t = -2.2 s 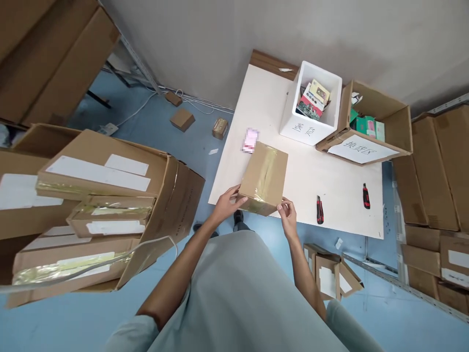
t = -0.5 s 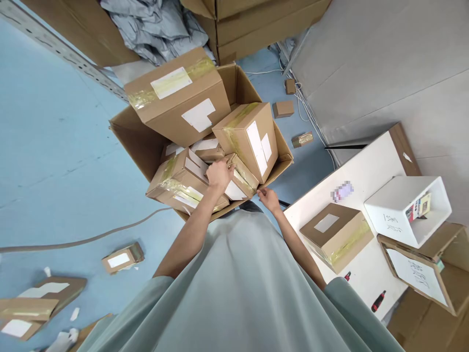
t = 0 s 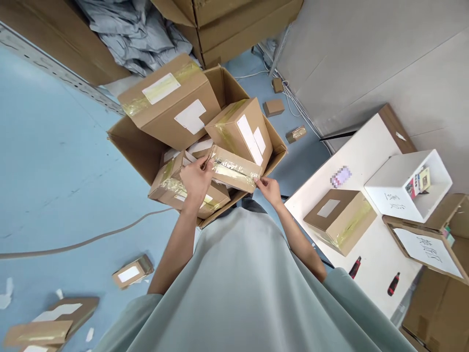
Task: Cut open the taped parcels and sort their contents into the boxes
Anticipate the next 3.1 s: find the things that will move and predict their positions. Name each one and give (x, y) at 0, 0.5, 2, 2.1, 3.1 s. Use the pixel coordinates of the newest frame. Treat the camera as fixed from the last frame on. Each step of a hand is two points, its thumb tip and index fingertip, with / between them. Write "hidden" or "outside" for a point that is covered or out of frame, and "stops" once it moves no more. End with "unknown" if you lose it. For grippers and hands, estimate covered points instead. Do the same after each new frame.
medium taped cardboard parcel with white labels: (340, 220) (340, 220) (341, 216) (338, 215) (207, 115)
small taped cardboard parcel: (233, 169) (233, 170) (230, 183) stops
left hand: (211, 160)/(207, 156) (209, 165)/(204, 154) (333, 222)/(331, 212) (333, 221)/(330, 211) (224, 181)/(195, 159)
right hand: (253, 175)/(256, 187) (253, 185)/(253, 189) unknown

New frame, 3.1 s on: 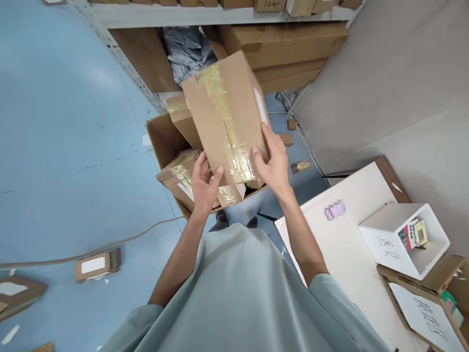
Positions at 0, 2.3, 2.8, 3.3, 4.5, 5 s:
medium taped cardboard parcel with white labels: (227, 119) (251, 143) (235, 110) (208, 70) (199, 134) (207, 121)
left hand: (224, 168)/(207, 148) (252, 127)/(245, 105) unknown

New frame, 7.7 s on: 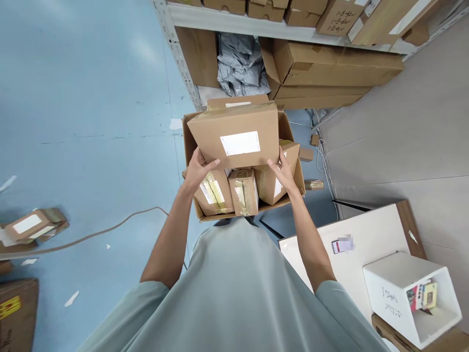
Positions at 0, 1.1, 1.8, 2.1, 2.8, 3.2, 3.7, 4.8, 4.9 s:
medium taped cardboard parcel with white labels: (236, 136) (225, 136) stops
small taped cardboard parcel: (244, 192) (244, 192) (244, 192) (244, 192) (248, 192) (259, 198) (232, 198) (199, 203) (196, 203)
left hand: (219, 160)/(210, 141) (204, 152)/(194, 142) (203, 165)/(192, 158) (241, 188)/(246, 177) (244, 179)/(248, 179) (233, 183)/(235, 185) (208, 200)/(209, 200) (192, 202)/(190, 198) (190, 201)/(189, 198)
right hand: (272, 158)/(277, 140) (258, 153)/(266, 135) (249, 185)/(254, 176) (248, 206)/(256, 198) (259, 202)/(262, 196) (278, 188)/(283, 180) (244, 184)/(243, 179) (213, 190)/(218, 179) (211, 190)/(216, 179)

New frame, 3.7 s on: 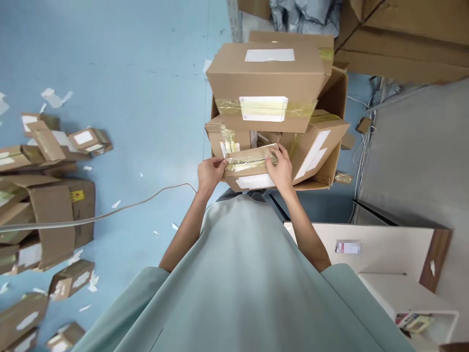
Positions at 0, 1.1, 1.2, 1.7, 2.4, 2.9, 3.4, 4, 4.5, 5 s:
small taped cardboard parcel: (251, 168) (226, 165) (223, 164) (220, 162) (216, 158) (223, 167) (223, 164) (226, 143) (232, 155) (287, 204)
left hand: (225, 161)/(226, 161) (208, 158)/(208, 153) (207, 157)/(207, 153) (202, 152)/(205, 149) (204, 138)/(202, 135) (215, 145)/(207, 141) (189, 138)/(204, 145) (198, 130)/(198, 127) (212, 144)/(211, 149) unknown
right hand: (267, 156)/(267, 150) (232, 152)/(241, 142) (230, 151)/(238, 141) (226, 147)/(238, 140) (232, 176)/(243, 133) (238, 190)/(236, 154) (243, 164)/(253, 148) (259, 137)/(259, 145) (258, 154)/(265, 152) (314, 216)/(316, 208)

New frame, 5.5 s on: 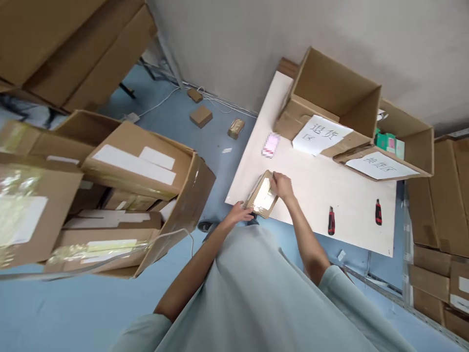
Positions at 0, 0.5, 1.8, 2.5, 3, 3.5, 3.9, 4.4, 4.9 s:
medium taped cardboard parcel with white labels: (29, 215) (29, 215) outside (132, 108) (357, 182) (323, 191) (319, 190) stops
small taped cardboard parcel: (263, 195) (286, 189) stops
left hand: (257, 209)/(246, 201) (285, 203)/(274, 198) outside (170, 188)/(175, 190) (333, 222)/(331, 223) (332, 219)/(328, 220) (241, 174)/(243, 171) (95, 228)/(92, 227) (85, 202)/(77, 201)
right hand: (271, 179)/(270, 173) (288, 178)/(288, 169) outside/(13, 167) (134, 71)/(148, 21) (364, 153)/(364, 146) (325, 168)/(324, 163) (262, 148)/(261, 142) (131, 181)/(130, 171) (105, 170)/(104, 161)

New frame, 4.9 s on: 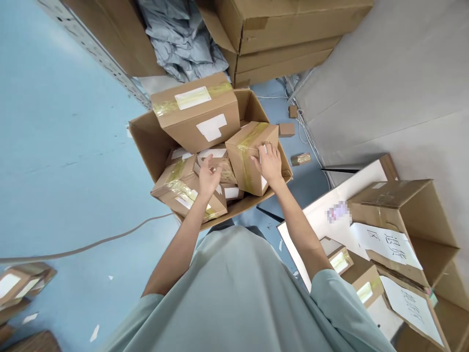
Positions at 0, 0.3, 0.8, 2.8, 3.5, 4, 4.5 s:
medium taped cardboard parcel with white labels: (364, 282) (364, 282) (364, 282) (371, 305) (384, 315) (391, 323) (391, 323)
small taped cardboard parcel: (336, 257) (336, 257) (336, 257) (336, 257) (336, 257) (371, 299) (369, 299)
long taped cardboard parcel with two white labels: (253, 156) (257, 155) (331, 186) hidden (355, 259) (356, 258) (364, 265)
left hand: (223, 163)/(214, 155) (246, 149)/(242, 154) (346, 202)/(343, 174) unknown
right hand: (255, 156)/(255, 148) (265, 170)/(266, 160) (379, 216)/(409, 200) (377, 321)/(367, 312) (391, 333)/(382, 325) (387, 324)/(381, 311) (386, 318)/(372, 298)

